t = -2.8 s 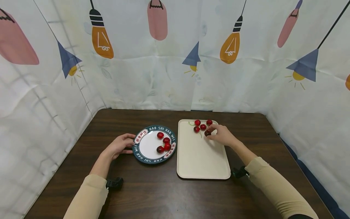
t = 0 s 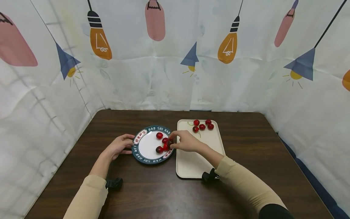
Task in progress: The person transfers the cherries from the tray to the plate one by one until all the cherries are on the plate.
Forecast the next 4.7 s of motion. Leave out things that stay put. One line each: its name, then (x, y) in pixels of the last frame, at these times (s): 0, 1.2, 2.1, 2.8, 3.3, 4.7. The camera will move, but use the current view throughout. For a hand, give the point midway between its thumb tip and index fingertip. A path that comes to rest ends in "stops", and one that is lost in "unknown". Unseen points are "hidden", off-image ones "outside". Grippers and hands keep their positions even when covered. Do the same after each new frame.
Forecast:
red cherry: (170, 144) (154, 154) (145, 152) stops
right hand: (164, 144) (150, 152) (169, 146) (186, 138) (190, 130) (188, 135)

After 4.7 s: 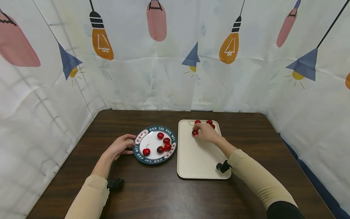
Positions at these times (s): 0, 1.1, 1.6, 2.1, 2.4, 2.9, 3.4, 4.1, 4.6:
red cherry: (195, 133) (180, 134) (171, 137) (161, 141) (157, 143) (151, 146) stops
right hand: (189, 135) (173, 136) (164, 139) (154, 143) (149, 145) (144, 148) (153, 146) (175, 144) (191, 139)

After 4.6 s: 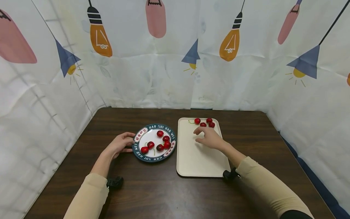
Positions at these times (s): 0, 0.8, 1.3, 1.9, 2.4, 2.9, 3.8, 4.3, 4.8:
red cherry: (212, 125) (212, 125) (212, 125) (212, 127) (212, 124) (206, 123) (189, 130) (179, 135) (169, 138)
right hand: (190, 137) (207, 124) (206, 126) (207, 128) (207, 125) (201, 124) (183, 132) (173, 137) (162, 140)

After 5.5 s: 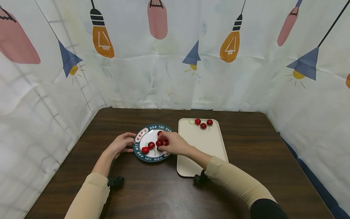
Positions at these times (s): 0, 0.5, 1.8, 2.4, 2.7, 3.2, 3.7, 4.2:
red cherry: (160, 143) (155, 146) (153, 150) stops
right hand: (152, 146) (148, 149) (179, 137) (191, 131) (195, 128) (199, 126) (197, 127) (197, 130)

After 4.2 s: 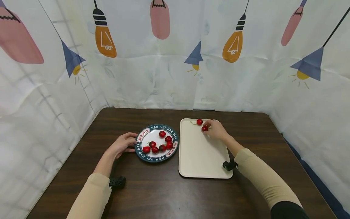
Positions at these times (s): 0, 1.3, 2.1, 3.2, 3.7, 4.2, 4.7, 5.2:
red cherry: (205, 128) (190, 128) (178, 133) (165, 137) (160, 141) stops
right hand: (199, 130) (184, 130) (171, 135) (158, 139) (155, 139) (167, 135) (183, 130) (196, 125)

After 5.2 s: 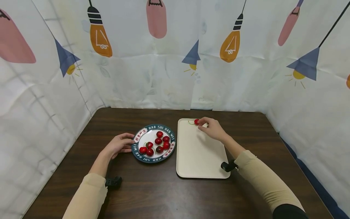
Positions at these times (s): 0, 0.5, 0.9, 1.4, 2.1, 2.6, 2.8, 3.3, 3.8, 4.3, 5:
red cherry: (209, 122) (209, 122) (209, 122) (208, 122) (205, 125) (204, 126) (204, 126) (203, 126) (200, 125) (193, 126) (183, 128)
right hand: (193, 125) (202, 120) (206, 120) (205, 120) (200, 124) (199, 126) (199, 126) (199, 127) (194, 126) (187, 127) (177, 129)

